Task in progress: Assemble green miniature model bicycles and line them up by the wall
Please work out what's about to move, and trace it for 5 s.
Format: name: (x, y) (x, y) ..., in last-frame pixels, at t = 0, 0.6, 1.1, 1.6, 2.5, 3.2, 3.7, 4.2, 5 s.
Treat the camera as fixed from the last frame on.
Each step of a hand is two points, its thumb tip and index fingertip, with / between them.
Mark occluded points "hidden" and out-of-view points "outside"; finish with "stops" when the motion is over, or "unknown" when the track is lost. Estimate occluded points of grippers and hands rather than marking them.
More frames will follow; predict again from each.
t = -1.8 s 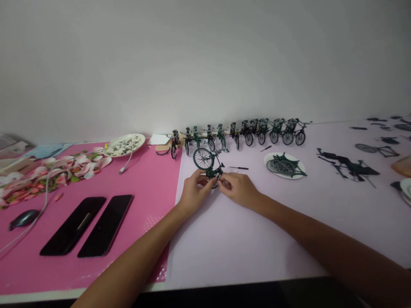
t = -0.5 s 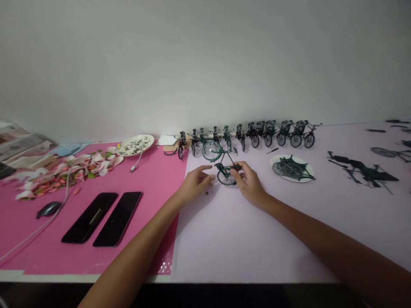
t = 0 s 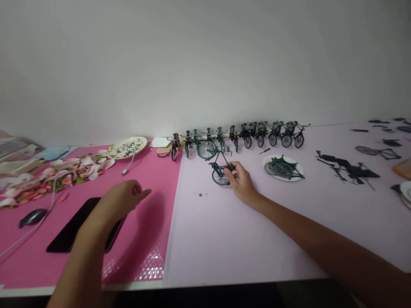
green miniature bicycle: (216, 160) (218, 160) (217, 162) (215, 161) (217, 158) (213, 161) (204, 158) stops
miniature spoked wheel: (221, 176) (222, 176) (222, 179) (222, 178) (223, 174) (220, 179) (212, 172) stops
left hand: (151, 192)/(138, 198) (128, 215)/(118, 217) (164, 207)/(163, 201) (200, 215)/(201, 214) (214, 172)/(213, 175) (221, 175)/(217, 174) (213, 167)/(208, 168) (214, 168)/(209, 167) (215, 169)/(207, 169)

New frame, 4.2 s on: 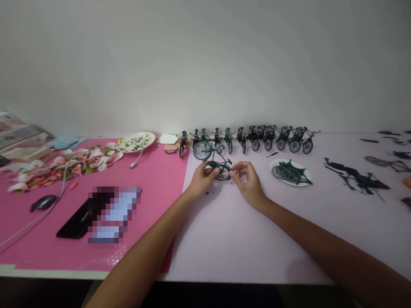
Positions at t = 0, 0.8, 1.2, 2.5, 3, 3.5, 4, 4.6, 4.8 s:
green miniature bicycle: (213, 158) (214, 159) (211, 157) (203, 158) (205, 157) (208, 158) stops
black U-shaped kickstand: hidden hidden (250, 192) (232, 176) (227, 175) hidden hidden hidden hidden
left hand: (223, 167)/(217, 166) (223, 168)/(214, 168) (221, 165)/(211, 166) (214, 162)/(206, 160) (213, 162)/(205, 161) (216, 162)/(208, 162) stops
right hand: (231, 171)/(236, 168) (233, 172)/(236, 168) (247, 162)/(243, 161) (232, 179)/(230, 173) (231, 176)/(223, 174) (231, 176)/(225, 178) (231, 177)/(225, 180) stops

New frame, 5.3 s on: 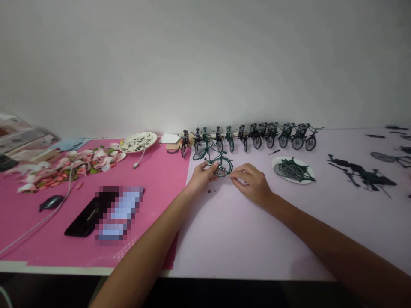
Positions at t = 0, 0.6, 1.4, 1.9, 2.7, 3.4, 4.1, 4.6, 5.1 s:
green miniature bicycle: (213, 158) (213, 156) (207, 154) (216, 158) (218, 160) (218, 160) (216, 161) (219, 163) (220, 163)
miniature spoked wheel: (222, 168) (222, 167) (219, 166) (223, 176) (225, 176) (224, 176) (227, 173) stops
left hand: (219, 161)/(214, 162) (222, 159)/(212, 161) (221, 160)/(210, 160) (230, 168)/(220, 166) (231, 170)/(221, 168) (230, 170)/(220, 167) (230, 170)/(218, 164) (229, 172)/(225, 167) (228, 173)/(226, 168)
right hand: (234, 175)/(227, 179) (235, 176)/(228, 180) (226, 181)/(225, 180) (231, 174)/(229, 178) (232, 178)/(233, 169) (231, 178)/(233, 170) (234, 170)/(238, 176) (231, 173)/(230, 173) (231, 176)/(233, 173)

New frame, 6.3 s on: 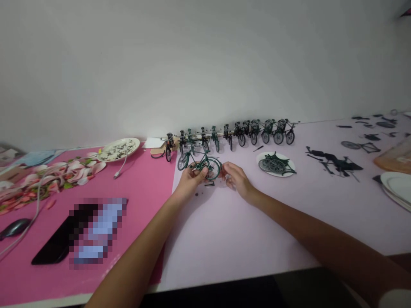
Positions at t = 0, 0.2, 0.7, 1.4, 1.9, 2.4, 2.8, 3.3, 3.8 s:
green miniature bicycle: (200, 162) (199, 161) (182, 153) (171, 152) (171, 151) (171, 151) (171, 151) (164, 149) (158, 148)
miniature spoked wheel: (212, 169) (212, 172) (205, 179) (202, 200) stops
left hand: (210, 168)/(206, 165) (210, 167)/(205, 166) (193, 156)/(190, 158) (185, 154)/(182, 155) (185, 154)/(182, 155) (186, 155)/(182, 155) (186, 155)/(183, 156) (180, 153)/(177, 153) (175, 150)/(171, 150)
right hand: (222, 167)/(221, 173) (214, 173)/(221, 178) (213, 181)/(214, 182) (201, 198)/(197, 195) (195, 194)/(200, 202) (193, 192)/(192, 194) (191, 196)/(192, 199) (184, 180)/(182, 180) (179, 169)/(177, 170)

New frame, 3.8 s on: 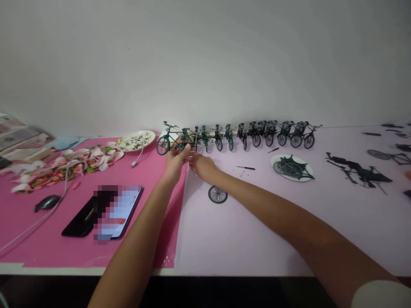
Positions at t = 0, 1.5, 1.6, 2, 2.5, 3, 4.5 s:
green miniature bicycle: (176, 141) (183, 143) stops
left hand: (192, 144)/(187, 144) (199, 148)/(193, 148) (199, 148)/(193, 147) (199, 148)/(193, 147) (200, 148)/(194, 147) stops
right hand: (192, 164)/(190, 164) (218, 208)/(213, 196) (218, 208)/(213, 196) (218, 206)/(213, 197) (217, 206)/(213, 196) (218, 205)/(213, 197) (221, 188)/(219, 189)

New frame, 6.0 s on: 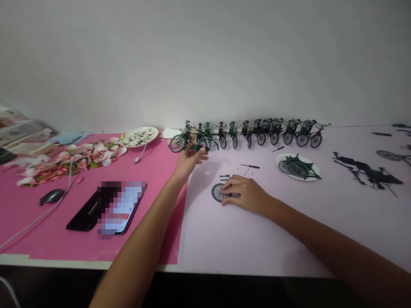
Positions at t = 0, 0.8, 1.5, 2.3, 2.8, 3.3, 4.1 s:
green miniature bicycle: (190, 140) (214, 150) (219, 159) (220, 159) (219, 160) (219, 162) (221, 157)
left hand: (207, 148)/(202, 147) (221, 158)/(219, 158) (235, 163)/(222, 169) (236, 170)/(225, 172) (235, 167)/(223, 173) (236, 167)/(225, 174) (239, 176)/(225, 167)
right hand: (222, 203)/(220, 199) (230, 173)/(230, 172) (241, 169)/(234, 169) (239, 171)/(236, 174) (238, 168)/(236, 170) stops

